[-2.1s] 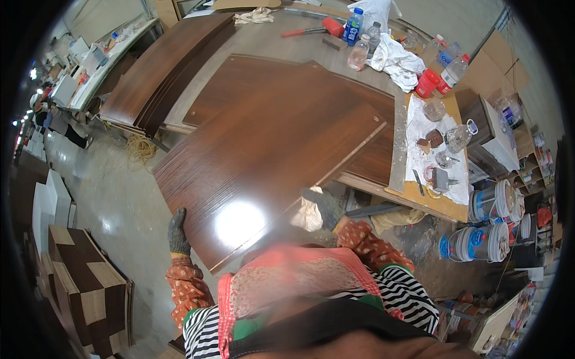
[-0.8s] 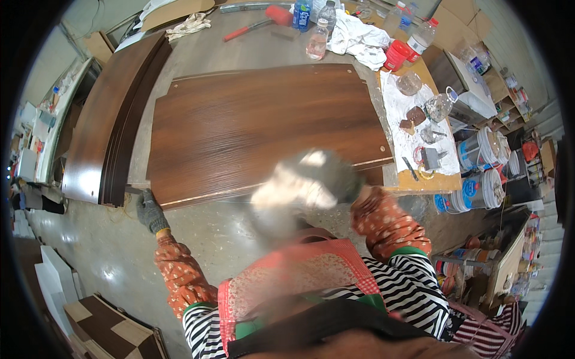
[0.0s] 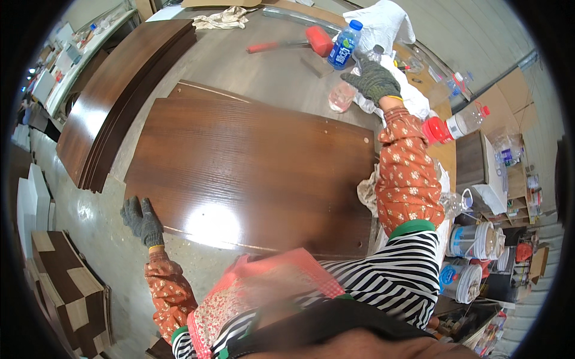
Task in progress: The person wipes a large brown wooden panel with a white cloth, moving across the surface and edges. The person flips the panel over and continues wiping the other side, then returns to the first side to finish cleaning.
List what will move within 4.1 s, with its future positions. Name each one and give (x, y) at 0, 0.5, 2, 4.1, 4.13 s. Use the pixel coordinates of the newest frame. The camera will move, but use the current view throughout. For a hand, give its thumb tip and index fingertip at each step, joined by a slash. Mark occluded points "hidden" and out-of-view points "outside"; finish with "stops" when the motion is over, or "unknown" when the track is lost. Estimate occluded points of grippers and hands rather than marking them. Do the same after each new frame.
clear bottle with pinkish liquid: (342, 94) (341, 74) (342, 68) hidden hidden
left hand: (145, 202)/(133, 200) (141, 208)/(132, 205) (144, 199)/(140, 195) (151, 189)/(157, 161) (152, 173)/(157, 146)
right hand: (347, 76)/(358, 60) (343, 54)/(347, 47) (405, 213)/(407, 197) (191, 264)/(199, 243) (190, 263)/(200, 244)

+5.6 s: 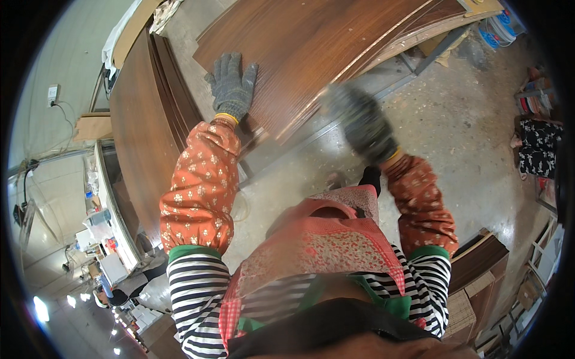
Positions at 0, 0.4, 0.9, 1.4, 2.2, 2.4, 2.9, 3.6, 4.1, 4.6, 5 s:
small tan sanding block: hidden hidden (436, 78) (459, 81) (413, 68) (403, 63) (346, 99) (366, 72) (399, 42) (436, 30) (464, 27)
left hand: (253, 68)/(236, 55) (249, 73)/(234, 58) (347, 66)/(352, 32) (340, 88)/(352, 55) (356, 96)/(365, 59) (355, 90)/(359, 51) (289, 77)/(270, 55) (283, 75)/(265, 57) (271, 71)/(246, 61) (291, 35)/(264, 23) (288, 35)/(260, 22)
right hand: (341, 118)/(324, 100) (332, 108)/(320, 82) (433, 83)/(439, 63) (453, 87)/(460, 70) (410, 74)/(410, 50) (398, 75)/(398, 48) (353, 113)/(336, 97) (373, 87)/(361, 65) (403, 55)/(395, 38) (432, 43)/(427, 30) (457, 32)/(455, 19)

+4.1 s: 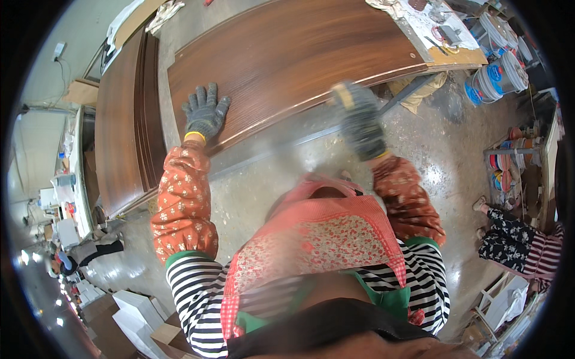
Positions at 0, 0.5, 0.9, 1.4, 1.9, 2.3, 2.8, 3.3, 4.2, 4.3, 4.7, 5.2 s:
stained white wiping cloth: (385, 6) (385, 6) (385, 6) (385, 6) (385, 6) (385, 6) (385, 6) outside (178, 211) (163, 213) (136, 217) (182, 212)
small tan sanding block: (341, 96) (385, 89) (423, 88) (426, 83) (413, 93) (417, 79) hidden hidden hidden hidden hidden hidden
left hand: (227, 101)/(210, 86) (248, 74)/(230, 57) (245, 73)/(227, 55) (234, 76)/(218, 60) (241, 73)/(225, 55) (249, 62)/(230, 44) (291, 54)/(265, 22) (250, 134)/(244, 111) (193, 192)/(177, 184) (169, 196)/(160, 194) (144, 209)/(132, 215) (187, 197)/(179, 187)
right hand: (342, 109)/(338, 92) (376, 100)/(374, 87) (412, 91)/(415, 78) (412, 89)/(414, 73) (401, 100)/(406, 82) (410, 95)/(409, 78) (385, 31)/outside outside (264, 74)/(242, 53) (269, 68)/(246, 50) (279, 57)/(257, 42) (280, 53)/(260, 39)

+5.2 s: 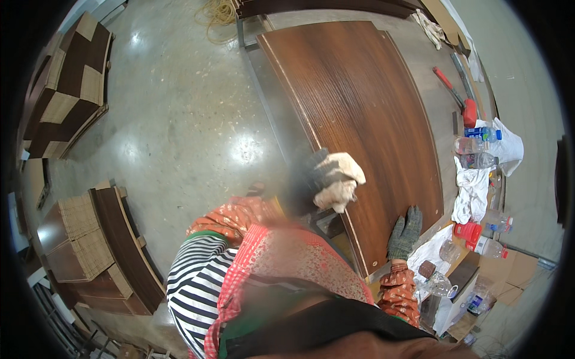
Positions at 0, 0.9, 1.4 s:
stained white wiping cloth: (340, 181) (317, 163) (315, 169)
left hand: (351, 187)/(357, 178) (338, 181)/(342, 163) (324, 189)/(338, 180)
right hand: (401, 218)/(411, 207) (396, 201)/(407, 193) (392, 268)/(407, 266)

